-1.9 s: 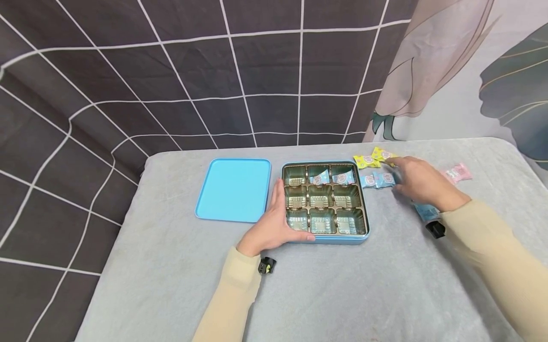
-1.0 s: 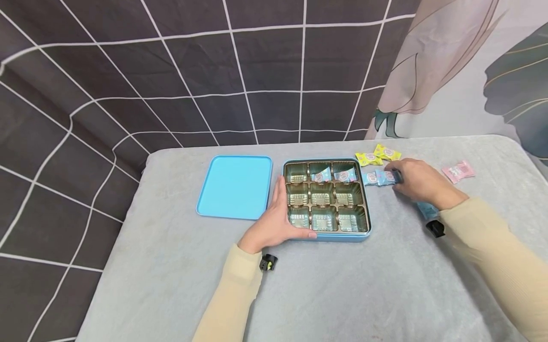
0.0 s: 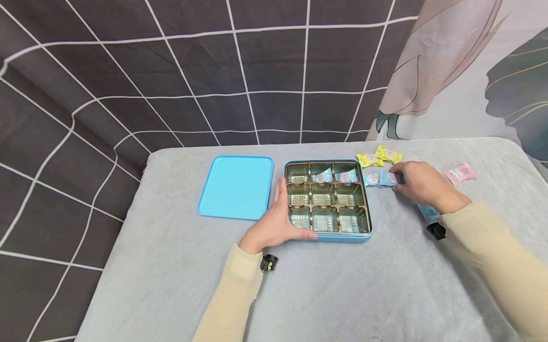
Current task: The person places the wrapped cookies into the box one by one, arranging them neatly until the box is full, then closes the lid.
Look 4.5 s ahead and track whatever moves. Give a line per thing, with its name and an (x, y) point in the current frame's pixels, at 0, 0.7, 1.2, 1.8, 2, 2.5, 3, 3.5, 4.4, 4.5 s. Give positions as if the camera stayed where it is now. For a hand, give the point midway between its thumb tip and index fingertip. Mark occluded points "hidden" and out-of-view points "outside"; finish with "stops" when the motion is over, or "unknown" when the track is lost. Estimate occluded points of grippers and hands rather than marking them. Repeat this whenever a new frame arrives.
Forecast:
blue wrapped cookie: (389, 179) (387, 178) (385, 175) (378, 170) (377, 168) (369, 165) (364, 165) (357, 164) (342, 165) (339, 165)
right hand: (398, 180) (395, 180) (394, 175) (388, 170) (388, 169) (380, 168) (372, 166) (364, 164) (348, 166) (345, 166)

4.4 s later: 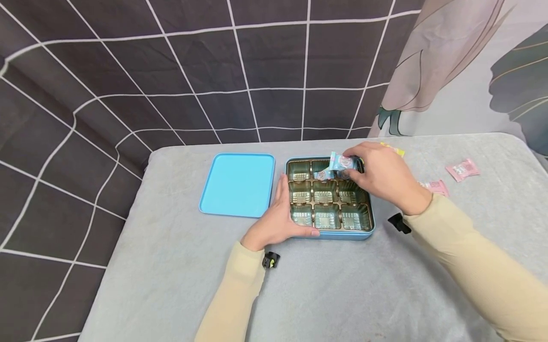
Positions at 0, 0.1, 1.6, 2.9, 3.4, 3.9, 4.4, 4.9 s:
blue wrapped cookie: (343, 162) (340, 163) (316, 166) (305, 169) (302, 170) (299, 172) (297, 173) (295, 175)
right hand: (350, 163) (346, 163) (323, 166) (310, 169) (306, 170) stops

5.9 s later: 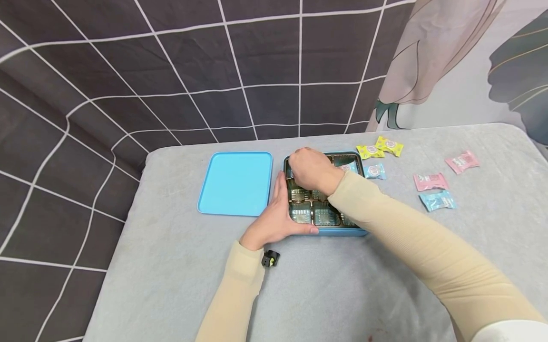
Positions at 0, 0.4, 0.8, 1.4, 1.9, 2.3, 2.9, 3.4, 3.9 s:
right hand: (301, 173) (301, 172) (299, 168) (298, 165) (296, 165) (298, 164) (299, 167) (306, 163) (320, 161)

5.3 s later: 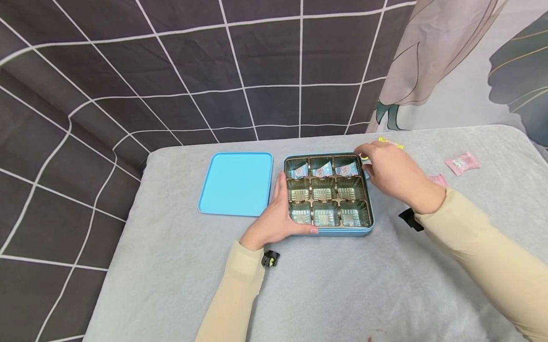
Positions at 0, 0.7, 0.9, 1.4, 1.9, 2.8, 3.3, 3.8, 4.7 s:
right hand: (367, 158) (382, 162) (382, 163) (379, 168) (378, 171) (378, 171) (378, 170) (381, 171) (387, 167)

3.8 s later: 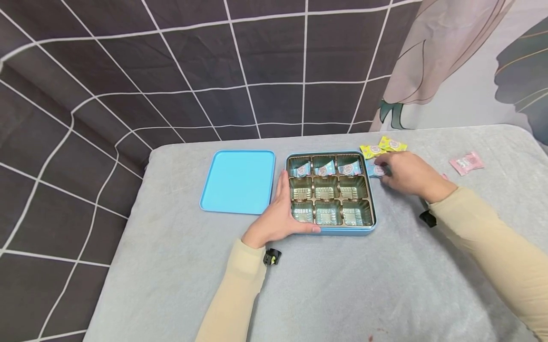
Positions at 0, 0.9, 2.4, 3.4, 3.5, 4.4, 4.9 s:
blue wrapped cookie: (376, 168) (381, 166) (382, 163) (374, 168) (373, 169) (366, 174) (362, 177)
right hand: (385, 170) (390, 166) (392, 164) (383, 168) (382, 169) (375, 176) (372, 178)

